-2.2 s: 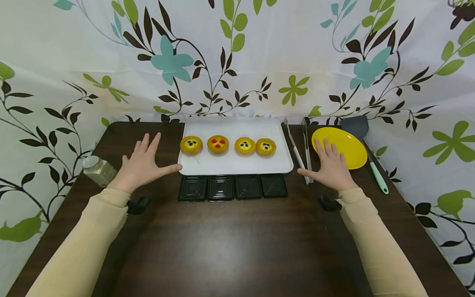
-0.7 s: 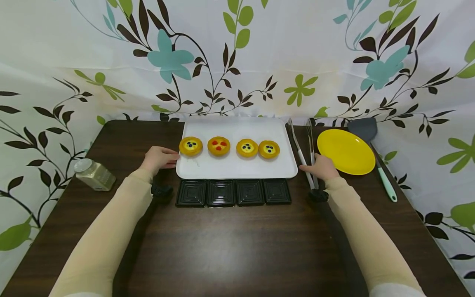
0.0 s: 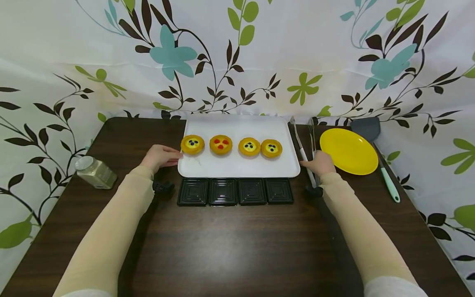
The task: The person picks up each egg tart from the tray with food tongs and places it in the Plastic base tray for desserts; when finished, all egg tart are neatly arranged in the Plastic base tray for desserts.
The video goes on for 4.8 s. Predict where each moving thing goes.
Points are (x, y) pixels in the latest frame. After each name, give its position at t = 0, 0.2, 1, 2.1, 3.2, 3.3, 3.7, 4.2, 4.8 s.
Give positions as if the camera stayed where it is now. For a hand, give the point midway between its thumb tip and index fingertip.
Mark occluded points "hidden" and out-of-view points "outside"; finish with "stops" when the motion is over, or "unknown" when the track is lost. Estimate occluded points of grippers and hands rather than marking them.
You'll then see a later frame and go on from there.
metal food tongs: (307, 152) (310, 152) (320, 147) (305, 165) (299, 164) (300, 164) (311, 168) (320, 187) (320, 204)
blueberry egg tart: (271, 148) (271, 148) (271, 148) (271, 148) (271, 148) (273, 148) (278, 151) (286, 166) (282, 184)
right hand: (309, 160) (312, 162) (327, 157) (317, 175) (308, 172) (310, 172) (320, 178) (332, 196) (330, 215)

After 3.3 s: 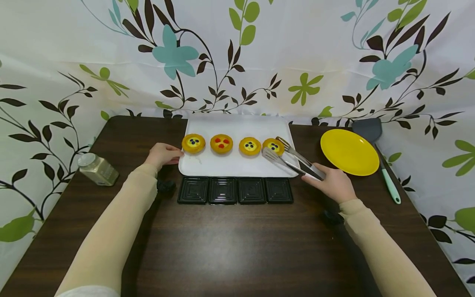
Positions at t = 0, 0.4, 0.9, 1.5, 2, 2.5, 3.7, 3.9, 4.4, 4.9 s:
metal food tongs: (300, 164) (311, 168) (320, 187) (319, 204) (318, 203) (318, 203) (301, 169) (290, 162) (281, 155) (278, 155)
blueberry egg tart: (273, 148) (279, 151) (286, 166) (282, 184) stops
right hand: (310, 172) (320, 178) (332, 197) (330, 215) (327, 212) (328, 213) (309, 178) (299, 170) (291, 161) (287, 161)

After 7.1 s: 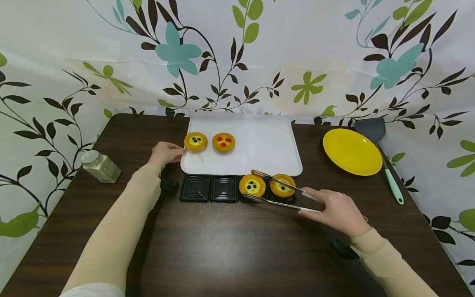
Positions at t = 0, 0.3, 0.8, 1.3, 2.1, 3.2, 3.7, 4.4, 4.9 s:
metal food tongs: (292, 196) (292, 196) (294, 196) (295, 196) (288, 164) (258, 147) (258, 148) (267, 159) (268, 178)
strawberry egg tart: (223, 142) (223, 142) (223, 142) (223, 142) (223, 142) (223, 142) (225, 143) (230, 152) (227, 171)
right hand: (301, 203) (301, 203) (302, 203) (303, 203) (296, 173) (264, 151) (264, 153) (275, 167) (276, 184)

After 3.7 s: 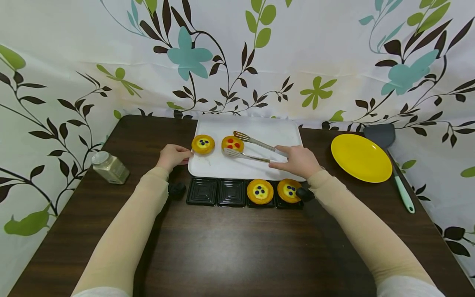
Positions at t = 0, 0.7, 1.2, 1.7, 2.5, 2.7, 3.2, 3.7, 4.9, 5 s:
metal food tongs: (266, 152) (276, 164) (277, 183) (275, 192) (274, 193) (274, 193) (274, 193) (274, 190) (240, 149) (239, 149)
strawberry egg tart: (233, 146) (238, 156) (235, 175) (232, 186) stops
right hand: (272, 157) (284, 171) (285, 189) (283, 200) (281, 202) (281, 201) (282, 201) (281, 197) (245, 151) (243, 151)

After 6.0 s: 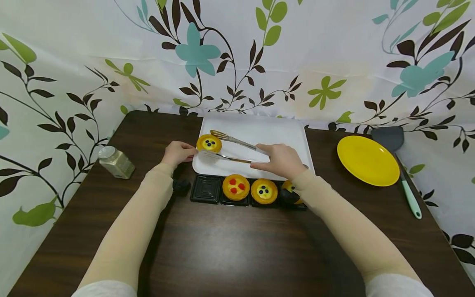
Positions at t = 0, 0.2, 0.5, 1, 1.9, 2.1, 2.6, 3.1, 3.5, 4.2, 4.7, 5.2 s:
metal food tongs: (245, 153) (247, 160) (253, 170) (250, 187) (249, 190) (249, 190) (249, 190) (249, 190) (252, 189) (270, 170) (298, 154) (316, 157)
blueberry egg tart: (209, 145) (210, 153) (212, 164) (206, 182) stops
right hand: (252, 156) (254, 164) (258, 176) (256, 192) (255, 195) (254, 195) (254, 195) (254, 195) (256, 195) (275, 177) (304, 169) (324, 166)

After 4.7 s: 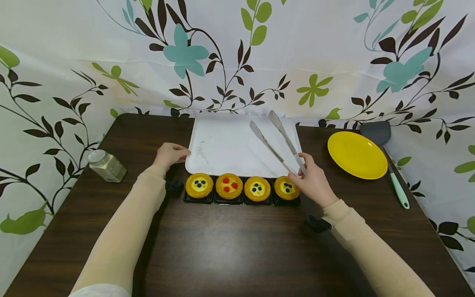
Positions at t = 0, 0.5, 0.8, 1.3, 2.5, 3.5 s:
metal food tongs: (289, 151) (306, 153) (314, 154) stops
right hand: (295, 165) (314, 162) (319, 161) stops

